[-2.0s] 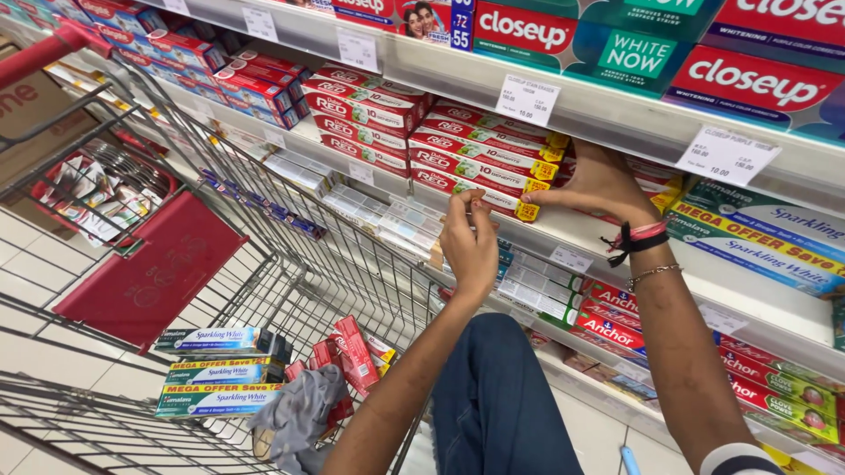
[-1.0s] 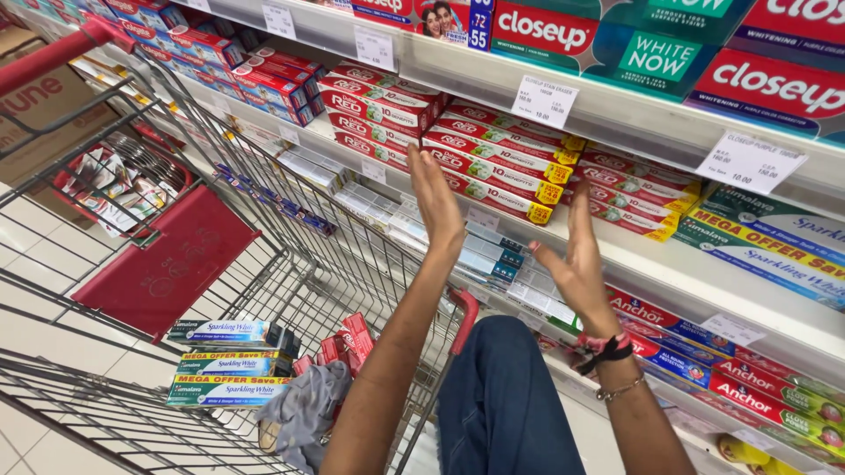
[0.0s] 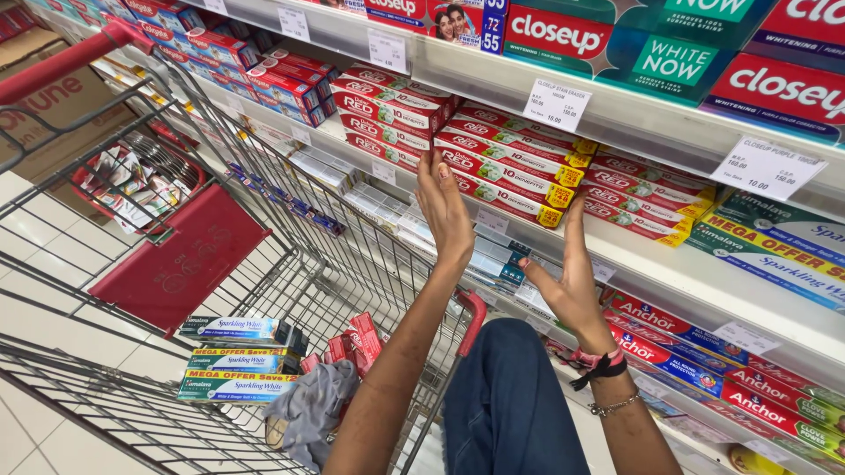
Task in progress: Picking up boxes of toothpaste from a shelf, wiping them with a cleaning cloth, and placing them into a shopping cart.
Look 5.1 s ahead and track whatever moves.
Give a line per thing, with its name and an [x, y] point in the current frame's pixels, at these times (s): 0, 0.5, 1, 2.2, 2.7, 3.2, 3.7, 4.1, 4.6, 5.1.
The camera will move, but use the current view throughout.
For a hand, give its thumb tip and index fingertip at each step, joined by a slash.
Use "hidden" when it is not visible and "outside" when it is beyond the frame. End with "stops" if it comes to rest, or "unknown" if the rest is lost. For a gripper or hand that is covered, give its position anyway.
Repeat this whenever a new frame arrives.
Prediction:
grey cleaning cloth: [314, 410] [314, 410] [303, 410] [357, 406] [317, 424] [322, 391] [336, 379] [322, 355] [418, 397] [381, 361]
red Dabur toothpaste box: [367, 338] [367, 338] [346, 332] [349, 346] [366, 397] [362, 426] [369, 429] [367, 404] [352, 330] [373, 349]
left hand: [444, 168]/[424, 151] [413, 214]/[409, 198] [343, 360]/[332, 346] [365, 434]/[379, 398] [318, 457]/[281, 418] [304, 390]/[289, 388] [337, 406]/[303, 383] [316, 383]/[289, 363] [402, 440]/[376, 403] [368, 392]/[332, 364]
right hand: [521, 263]/[580, 193] [528, 256]/[516, 231] [350, 340]/[354, 327] [397, 349]/[378, 342] [391, 381]/[365, 366] [385, 417]/[366, 394] [382, 407]/[366, 393] [385, 383]/[371, 364] [392, 327]/[370, 305] [393, 339]/[362, 334]

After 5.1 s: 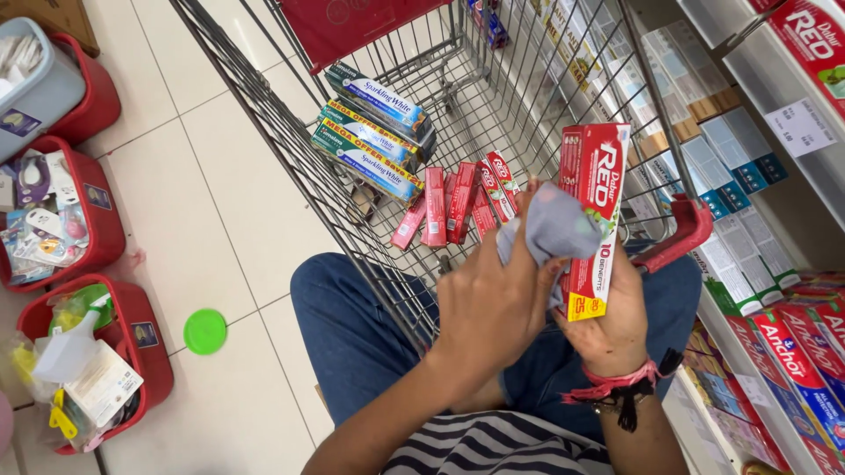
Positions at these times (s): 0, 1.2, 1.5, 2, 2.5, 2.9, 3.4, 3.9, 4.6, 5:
grey cleaning cloth: [552, 227] [485, 281] [485, 281] [485, 281] [485, 281] [485, 281] [485, 281] [485, 281] [451, 284] [426, 240]
red Dabur toothpaste box: [594, 220] [764, 148] outside outside outside outside outside outside hidden hidden
left hand: [556, 263]/[530, 209] [661, 87]/[663, 72] outside outside outside outside outside [660, 219]/[665, 204] [410, 219]/[407, 207] [414, 206]/[411, 145]
right hand: [612, 219]/[564, 189] [841, 240]/outside outside outside outside outside outside [773, 247]/[808, 216] [473, 254]/[470, 242] [452, 201]/[445, 210]

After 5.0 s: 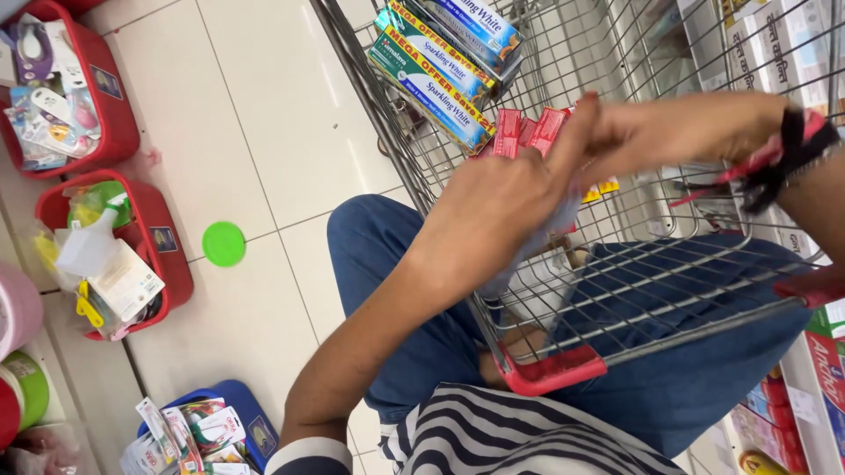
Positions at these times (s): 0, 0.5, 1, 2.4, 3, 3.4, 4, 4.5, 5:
grey cleaning cloth: [548, 231] [545, 127] [503, 95] [611, 273] [635, 229] [629, 203] [576, 222] [609, 291] [627, 226]
red Dabur toothpaste box: [507, 136] hidden hidden [636, 229] [633, 338] [629, 316] [681, 279] [788, 199] [686, 171]
left hand: [542, 184]/[572, 103] [516, 139]/[512, 109] [518, 118]/[475, 89] [655, 343]/[700, 328] [694, 331]/[742, 251] [703, 234]/[671, 199] [654, 207]/[603, 221] [686, 352]/[755, 318] [736, 267]/[793, 214]
right hand: [574, 179]/[553, 184] [491, 194]/[494, 173] [491, 152]/[478, 130] [699, 261]/[651, 227] [688, 317]/[684, 239] [669, 330]/[653, 257] [731, 318]/[711, 236] outside/[824, 162] [796, 315]/[724, 216]

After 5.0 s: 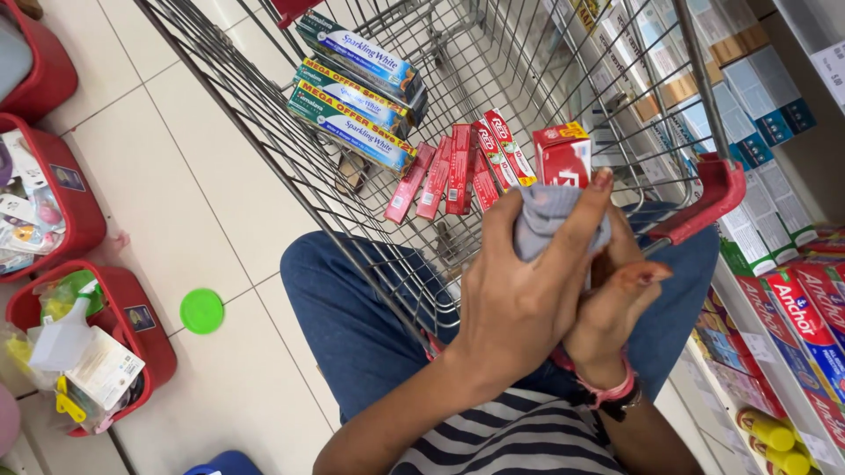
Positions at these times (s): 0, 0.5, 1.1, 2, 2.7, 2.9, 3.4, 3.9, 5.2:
grey cleaning cloth: [557, 222] [463, 253] [435, 214] [435, 214] [435, 214] [435, 214] [435, 214] [435, 214] [426, 181]
red Dabur toothpaste box: [565, 165] [545, 256] [623, 203] outside outside outside outside outside hidden
left hand: [585, 242]/[592, 190] [477, 152]/[452, 119] [607, 161]/[590, 105] outside outside outside outside [660, 250]/[668, 219] [372, 220]/[328, 187]
right hand: [647, 271]/[590, 198] [596, 241]/[558, 223] [783, 212]/[688, 184] outside outside outside outside [695, 217]/[722, 198] [418, 174]/[407, 163]

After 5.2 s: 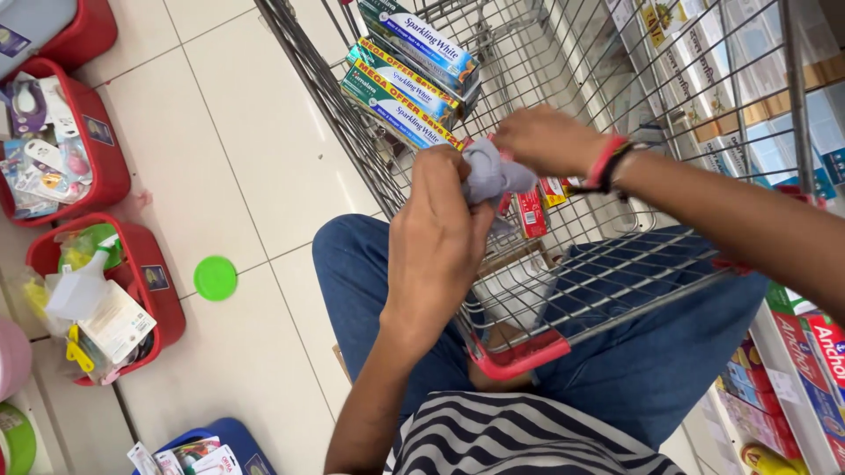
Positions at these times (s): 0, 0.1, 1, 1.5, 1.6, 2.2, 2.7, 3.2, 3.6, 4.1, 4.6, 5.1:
grey cleaning cloth: [491, 172] [490, 179] [567, 259] [511, 221] [551, 212] [580, 215] [545, 259] [607, 148] [603, 240] [571, 271] [490, 143] [454, 177]
red Dabur toothpaste box: hidden hidden [630, 233] [656, 241] [655, 229] [680, 190] [712, 210] [586, 262] [684, 165] [630, 193] [628, 214] [650, 198]
left hand: [491, 202]/[460, 161] [488, 205]/[460, 169] [600, 250]/[585, 210] [534, 204]/[535, 162] [573, 238]/[586, 179] [612, 276]/[662, 215] [577, 298]/[628, 273] [681, 187]/[660, 100] [665, 304]/[677, 225] [613, 305]/[665, 309] [552, 204]/[570, 147] [615, 234]/[572, 135]
right hand: [503, 163]/[492, 149] [504, 175]/[491, 163] [629, 247]/[636, 206] [639, 249]/[665, 200] [612, 258]/[639, 212] [704, 242]/[643, 192] [760, 205]/[718, 144] [614, 230]/[615, 174] [697, 182]/[674, 130] [644, 191]/[611, 149] [684, 194]/[629, 164] [680, 206]/[712, 137]

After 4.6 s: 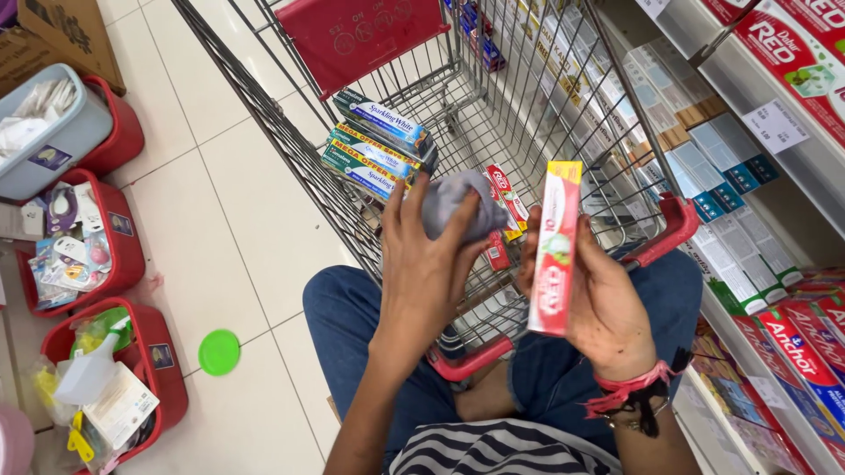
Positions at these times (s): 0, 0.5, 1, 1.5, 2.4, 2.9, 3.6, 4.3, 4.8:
grey cleaning cloth: [462, 205] [437, 238] stops
red Dabur toothpaste box: [554, 248] [562, 233] [549, 216] [565, 198] outside outside outside outside outside
left hand: [478, 247]/[476, 200] [531, 264]/[486, 190] [496, 232]/[473, 194] [498, 208]/[476, 165] outside outside outside outside outside
right hand: [585, 225]/[542, 207] [578, 235]/[596, 179] [593, 251]/[629, 183] [623, 270]/[674, 182] outside outside outside outside outside

